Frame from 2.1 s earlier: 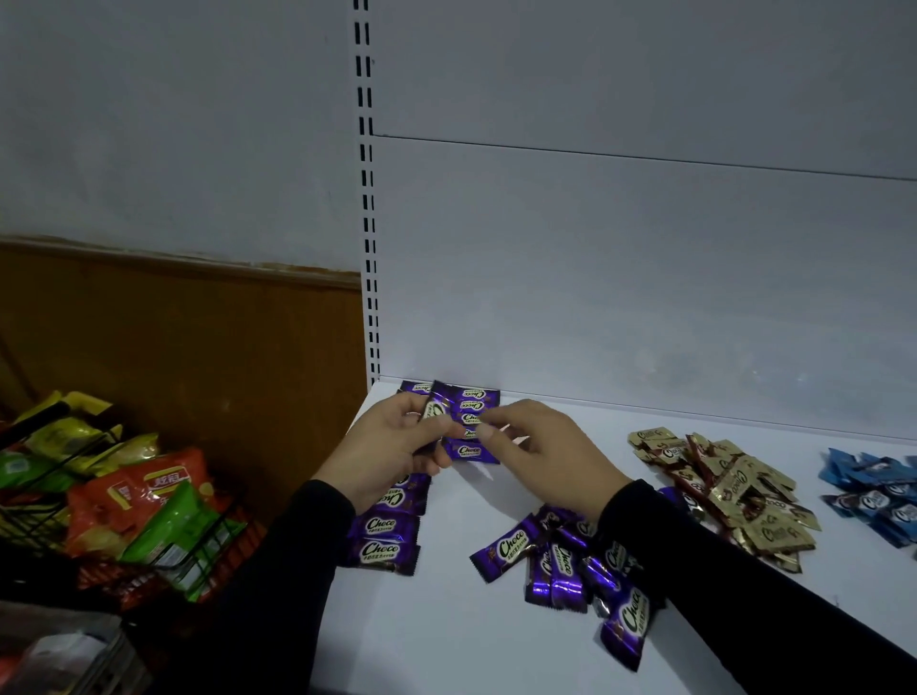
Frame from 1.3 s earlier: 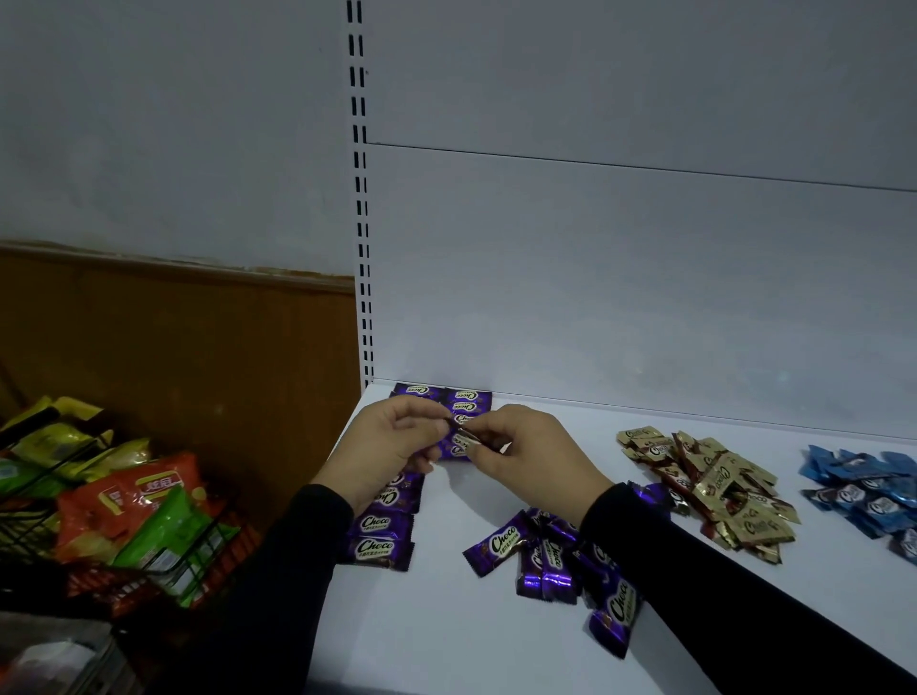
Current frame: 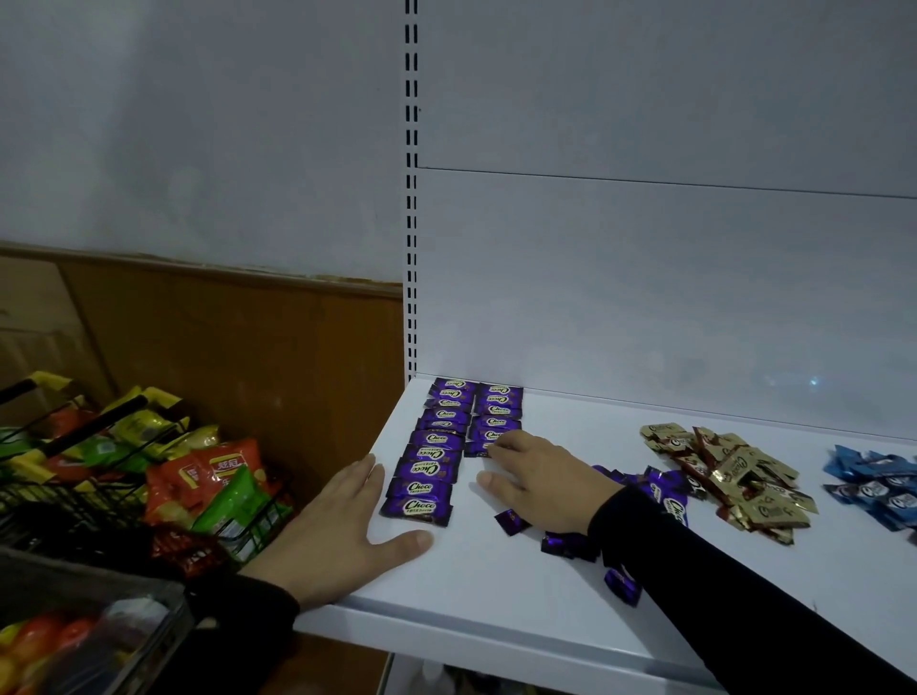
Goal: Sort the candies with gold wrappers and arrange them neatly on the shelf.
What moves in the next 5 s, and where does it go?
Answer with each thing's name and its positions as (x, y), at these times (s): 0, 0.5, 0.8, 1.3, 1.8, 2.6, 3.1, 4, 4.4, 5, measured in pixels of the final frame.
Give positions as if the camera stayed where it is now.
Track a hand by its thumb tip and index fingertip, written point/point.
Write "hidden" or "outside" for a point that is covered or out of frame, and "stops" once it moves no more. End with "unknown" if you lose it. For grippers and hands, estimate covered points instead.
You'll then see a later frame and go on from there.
purple Choco candy: hidden hidden hidden hidden hidden hidden hidden (613, 467) (497, 475) (488, 480)
purple Choco candy: hidden hidden hidden (620, 519) (632, 511) (672, 530) (673, 503) (519, 386) (428, 393) (419, 394)
purple Choco candy: hidden hidden hidden hidden hidden (604, 466) (639, 485) (481, 403) (391, 413) (385, 416)
purple Choco candy: (517, 519) (517, 519) (517, 519) (546, 491) (563, 467) hidden hidden hidden hidden hidden
left hand: (432, 535)/(387, 456) (438, 522)/(391, 447) (494, 491)/(484, 437) (536, 489)/(533, 507) (556, 465)/(566, 455) (610, 469)/(607, 465) (664, 496)/(657, 483) (512, 395)/(505, 396) (419, 399)/(413, 400) (412, 400)/(400, 401)
right hand: (482, 472)/(489, 457) (509, 449)/(511, 440) (602, 462)/(595, 438) (615, 536)/(609, 490) (623, 525)/(632, 497) (671, 538)/(676, 515) (674, 518)/(671, 478) (634, 449)/(628, 452) (517, 449)/(521, 462) (492, 501)/(492, 495)

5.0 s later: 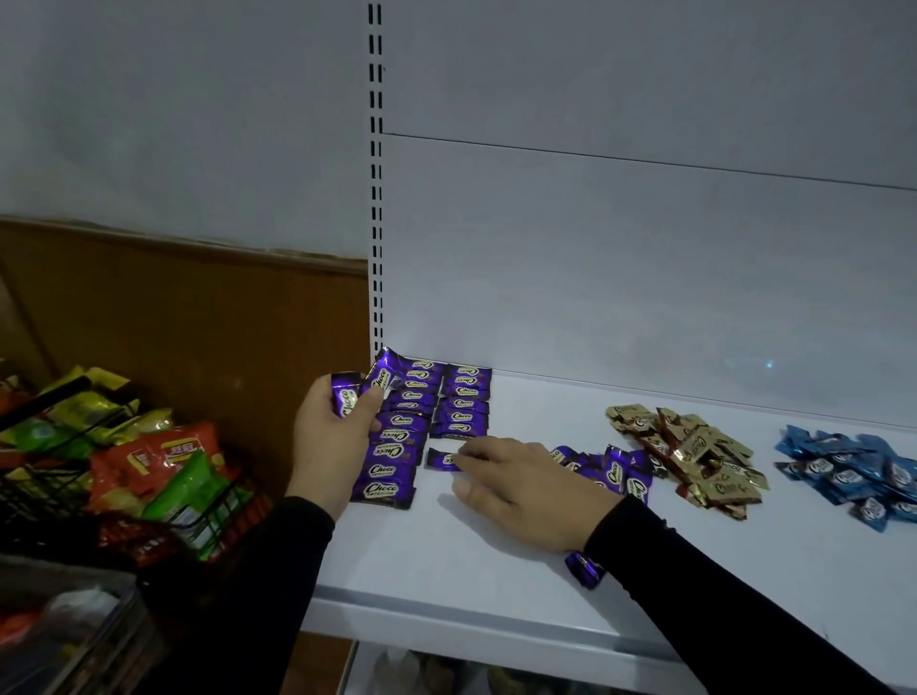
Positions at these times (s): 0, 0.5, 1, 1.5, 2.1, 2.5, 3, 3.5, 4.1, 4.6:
purple Choco candy: (383, 374) (382, 372) (405, 378) (452, 440) (448, 466) stops
purple Choco candy: (345, 397) (345, 395) (364, 397) (410, 419) (336, 405) (337, 404) (337, 405) (337, 405) (337, 405) (389, 414)
left hand: (374, 380)/(363, 381) (372, 381)/(362, 382) (400, 388)/(387, 384) (443, 424)/(435, 411) (360, 393)/(353, 389) (363, 392)/(354, 388) (362, 392)/(354, 387) (363, 393)/(353, 388) (365, 393)/(356, 390) (414, 416)/(419, 388)
right hand: (456, 483)/(457, 477) (452, 469)/(458, 469) (469, 438)/(462, 438) (463, 435)/(470, 423) (463, 457)/(461, 455) (462, 478)/(451, 467) (458, 481)/(458, 460) (452, 483)/(450, 465) (439, 493)/(447, 472) (467, 424)/(458, 421)

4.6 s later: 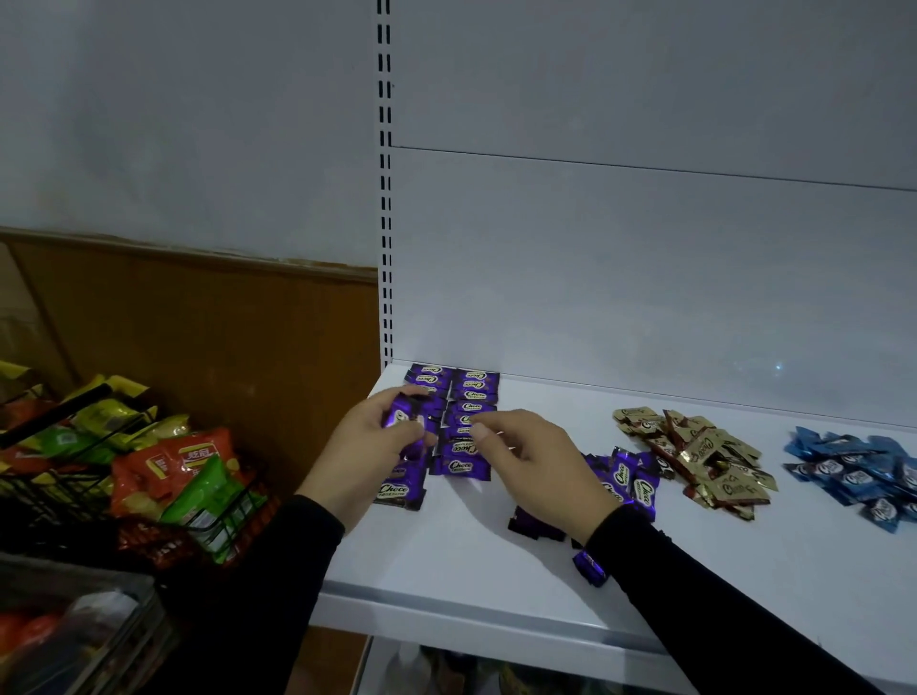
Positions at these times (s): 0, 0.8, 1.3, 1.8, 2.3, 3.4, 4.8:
purple Choco candy: (400, 417) (454, 467) (455, 488) (454, 484) hidden (453, 481) (453, 481)
purple Choco candy: hidden (331, 416) (334, 416) (340, 413) (455, 457) (447, 505) (453, 504)
left hand: (424, 419)/(428, 392) (348, 407)/(348, 394) (350, 404)/(348, 393) (357, 402)/(360, 394) (464, 478)/(456, 425) (413, 541)/(372, 450) (666, 546)/(637, 497)
right hand: (475, 426)/(466, 423) (459, 476)/(451, 472) (457, 508)/(460, 504) (457, 508)/(451, 489) (463, 463)/(455, 446) (435, 539)/(440, 518) (644, 517)/(631, 484)

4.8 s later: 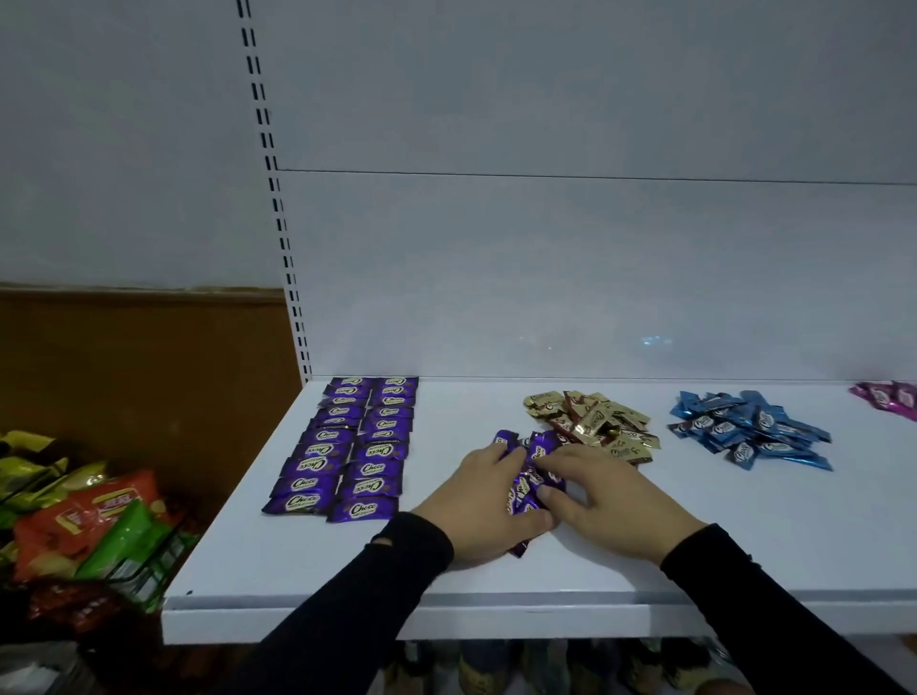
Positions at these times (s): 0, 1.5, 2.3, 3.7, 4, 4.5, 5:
purple Choco candy: hidden (557, 460) (516, 395) (430, 382) stops
bunch of purple Choco candies: (524, 484) (537, 477) (424, 393) (318, 370) (324, 372) (345, 379) (380, 400)
purple Choco candy: hidden hidden (439, 363) (317, 342) (324, 344) (351, 355) (398, 374)
left hand: (555, 510)/(535, 472) (566, 495)/(556, 453) (450, 380)/(438, 371) (338, 353)/(332, 349) (342, 356)/(337, 353) (368, 366)/(361, 363) (401, 402)/(404, 386)
right hand: (538, 488)/(528, 461) (556, 452)/(552, 442) (519, 383)/(519, 381) (423, 402)/(441, 402) (422, 398)/(441, 399) (423, 398)/(438, 398) (401, 385)/(399, 377)

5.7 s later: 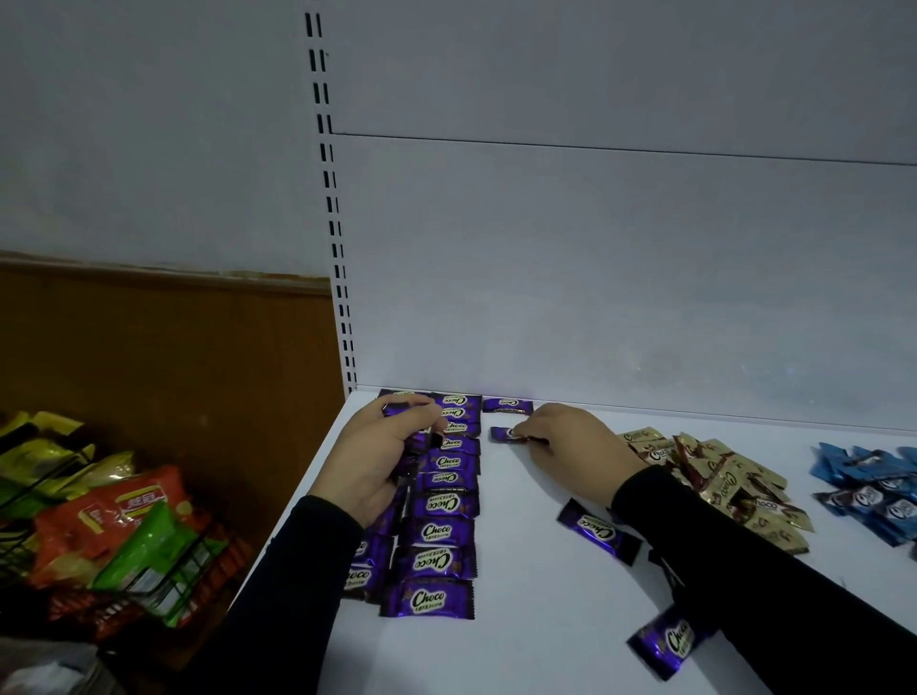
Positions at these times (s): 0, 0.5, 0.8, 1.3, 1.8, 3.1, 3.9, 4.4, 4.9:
bunch of purple Choco candies: (411, 427) (410, 427) (411, 427) (433, 436) (449, 451) (435, 441) (446, 445) (448, 456) (446, 462)
purple Choco candy: (510, 434) (504, 426) (500, 416) (511, 420) stops
purple Choco candy: hidden hidden hidden hidden (486, 434) (509, 441) stops
purple Choco candy: hidden hidden hidden hidden hidden hidden hidden (481, 454) (521, 452)
left hand: (442, 408)/(437, 403) (444, 409)/(436, 403) (445, 409)/(437, 402) (472, 414)/(457, 409) (479, 443)/(477, 431) (464, 428)/(454, 413) (473, 429)/(463, 412) (469, 437)/(471, 416) (463, 431)/(457, 413)
right hand: (531, 438)/(510, 436) (502, 440)/(505, 443) (492, 438)/(501, 439) (500, 408)/(485, 427) (497, 429)/(491, 413) (511, 455)/(526, 470) (500, 435)/(489, 434) (506, 439)/(502, 424) (550, 444)/(555, 436)

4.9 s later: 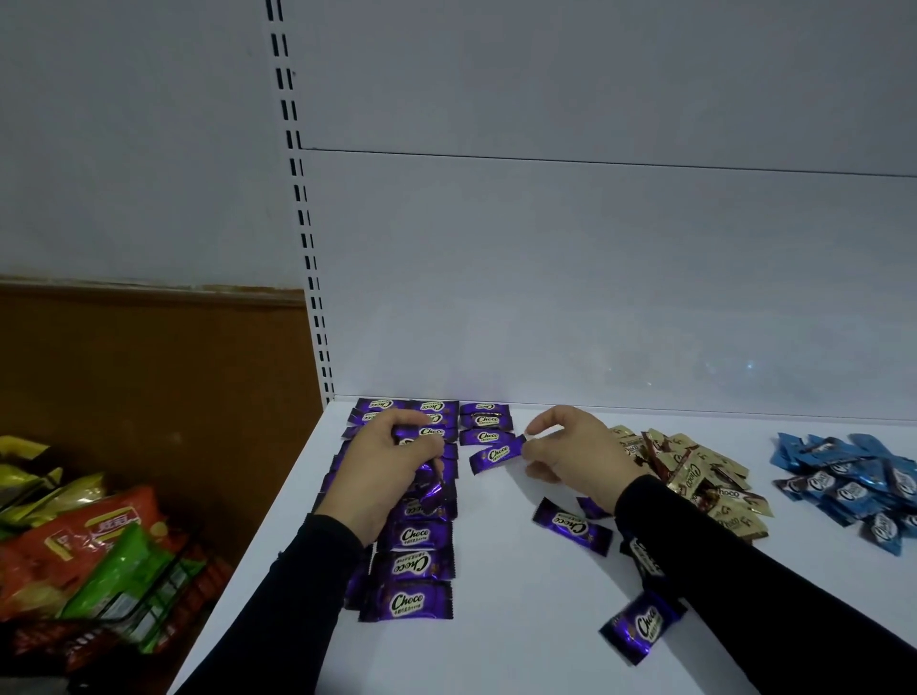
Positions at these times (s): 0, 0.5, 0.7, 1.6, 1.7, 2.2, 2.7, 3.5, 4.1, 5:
bunch of purple Choco candies: (424, 467) (422, 468) (422, 468) (413, 429) (403, 426) hidden hidden hidden hidden hidden
purple Choco candy: hidden hidden hidden (457, 454) (467, 445) (497, 477) (490, 475) (484, 469) (485, 472) (488, 477)
purple Choco candy: hidden hidden hidden hidden hidden (418, 433) (416, 430) (415, 431) (465, 460) (485, 513)
left hand: (439, 435)/(433, 418) (439, 438)/(432, 418) (439, 437)/(431, 418) (449, 413)/(434, 394) (429, 412)/(418, 396) (425, 433)/(426, 401) (429, 424)/(414, 393) (429, 426)/(415, 397) (459, 442)/(449, 425) (389, 555)/(365, 500)
right hand: (525, 444)/(529, 436) (493, 484)/(495, 488) (482, 481)/(495, 486) (455, 464)/(464, 436) (468, 455)/(470, 439) (502, 461)/(503, 470) (495, 469)/(495, 465) (476, 496)/(476, 482) (479, 460)/(475, 442) (489, 531)/(500, 530)

